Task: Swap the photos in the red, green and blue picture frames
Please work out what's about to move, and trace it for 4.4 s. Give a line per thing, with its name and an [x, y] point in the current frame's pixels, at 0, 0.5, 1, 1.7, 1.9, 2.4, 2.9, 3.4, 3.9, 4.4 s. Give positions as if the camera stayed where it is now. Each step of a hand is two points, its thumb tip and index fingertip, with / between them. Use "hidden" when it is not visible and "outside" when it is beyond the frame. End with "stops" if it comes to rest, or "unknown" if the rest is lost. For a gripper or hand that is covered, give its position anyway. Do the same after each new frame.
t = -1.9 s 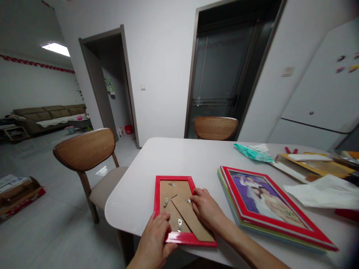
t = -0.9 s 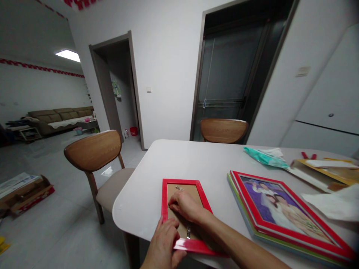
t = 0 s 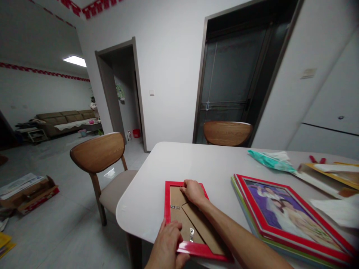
red picture frame: [192, 217] [188, 215] [199, 202] [308, 215] [303, 214] [222, 183] [197, 171] [219, 178] [219, 178] [202, 171]
photo of couple in red dress and dark suit: hidden hidden [199, 202] [300, 211] [296, 211] [219, 181] [195, 169] [197, 169] [199, 169] [196, 168]
red picture frame: [286, 213] [286, 213] [286, 213] [286, 213] [315, 253] [220, 203] [195, 188] [208, 169] stops
green picture frame: [248, 217] [248, 217] [248, 217] [231, 210] [227, 209] [218, 206] [194, 191] [207, 194] stops
blue picture frame: [292, 255] hidden hidden hidden hidden [219, 209] [194, 193] [206, 198] [206, 198] hidden
right hand: [183, 188]/[184, 190] [198, 179]/[195, 182] [213, 207]/[207, 196] [322, 206]/[307, 195] [326, 213]/[310, 206] [235, 184]/[228, 179] unknown

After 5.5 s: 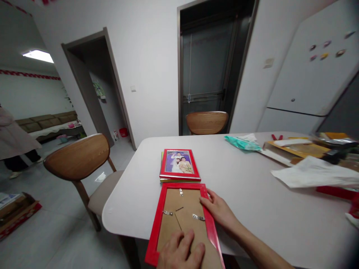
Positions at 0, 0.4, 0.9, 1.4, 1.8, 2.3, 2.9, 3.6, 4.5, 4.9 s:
red picture frame: [184, 223] [185, 208] stops
brown backing board with stand: [183, 220] [184, 206] [184, 206] [184, 206] [184, 206] [184, 206] [184, 206] [186, 206] [151, 200] [155, 209]
left hand: [197, 254]/[201, 243] [198, 250]/[203, 222] [168, 217]/[165, 198] [165, 214]/[165, 198] [164, 215]/[165, 197] [164, 214]/[165, 198] [164, 214]/[165, 198] [168, 212]/[166, 198] [139, 203]/[140, 198] [143, 208]/[143, 208]
right hand: [200, 195]/[195, 187] [197, 187]/[196, 185] [199, 199]/[194, 197] [181, 197]/[180, 195] [168, 196]/[169, 199] [176, 185]/[176, 186] [188, 224]/[182, 222] [190, 210]/[181, 197] [184, 199]/[182, 188] [182, 215]/[180, 210]

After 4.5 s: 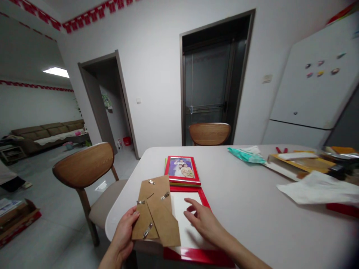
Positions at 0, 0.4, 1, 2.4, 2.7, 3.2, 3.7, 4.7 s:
red picture frame: [193, 222] [193, 222] [193, 222] [206, 231] [205, 232] [197, 223] stops
brown backing board with stand: [155, 210] [159, 219] [140, 215] [137, 213] stops
photo of couple in red dress and dark suit: [189, 219] [189, 219] [189, 219] [173, 229] [174, 228] [166, 199] [202, 222] [191, 212]
left hand: [143, 213]/[144, 207] [147, 218]/[147, 218] [132, 211]/[130, 203] [156, 232]/[152, 215] [159, 257]/[162, 224] [154, 227]/[156, 211] [185, 244]/[174, 219] outside/[194, 248]
right hand: [188, 210]/[185, 199] [186, 228]/[184, 223] [201, 216]/[199, 208] [221, 213]/[218, 206] [218, 211]/[217, 206] [198, 214]/[193, 213] [213, 206]/[205, 198] [202, 205]/[203, 197]

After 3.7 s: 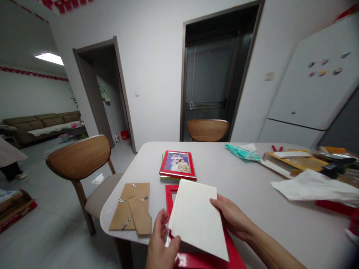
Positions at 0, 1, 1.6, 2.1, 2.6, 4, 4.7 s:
brown backing board with stand: [132, 207] [132, 207] [134, 206] [169, 213] [190, 212] [182, 209] [182, 209]
photo of couple in red dress and dark suit: [197, 217] [187, 207] [187, 207] [187, 207] hidden hidden hidden
left hand: [178, 236]/[169, 212] [180, 260]/[187, 239] [121, 238]/[123, 218] [157, 241]/[159, 224] [182, 246]/[184, 233] [178, 248]/[178, 237] [176, 250]/[177, 237]
right hand: [208, 200]/[200, 192] [197, 198]/[198, 191] [141, 232]/[146, 212] [190, 231]/[181, 215] [211, 236]/[202, 220] [191, 240]/[182, 231] [194, 221]/[186, 214]

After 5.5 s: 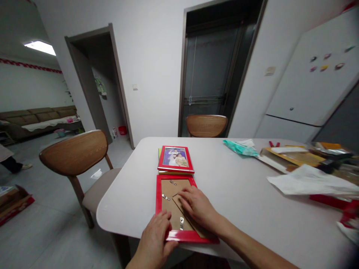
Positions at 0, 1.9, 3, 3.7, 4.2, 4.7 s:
red picture frame: [181, 206] [222, 199] [250, 199] hidden hidden [241, 201]
photo of couple in red dress and dark suit: hidden hidden [250, 197] hidden hidden [240, 200]
red picture frame: [176, 158] [176, 158] [176, 158] hidden hidden [176, 217]
left hand: [173, 244]/[174, 233] [213, 249]/[201, 220] [202, 217]/[197, 198] unknown
right hand: [182, 198]/[178, 198] [214, 201]/[210, 195] [210, 176]/[209, 169] unknown

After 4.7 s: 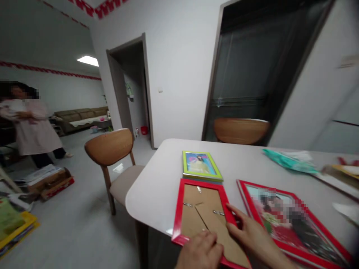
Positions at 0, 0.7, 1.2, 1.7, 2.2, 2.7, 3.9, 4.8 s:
red picture frame: [205, 220] [216, 216] [216, 216] [216, 216] [216, 216] [216, 216] [216, 216] [223, 214]
brown backing board with stand: [204, 217] [209, 215] [209, 215] [209, 215] [209, 215] [209, 215] [191, 199] [165, 197]
right hand: [229, 222]/[227, 207] [223, 208]/[219, 210] [210, 237]/[202, 233] [211, 238]/[199, 232] [197, 216]/[193, 214] [199, 194]/[198, 193] [217, 206]/[213, 195] [229, 198]/[229, 182]

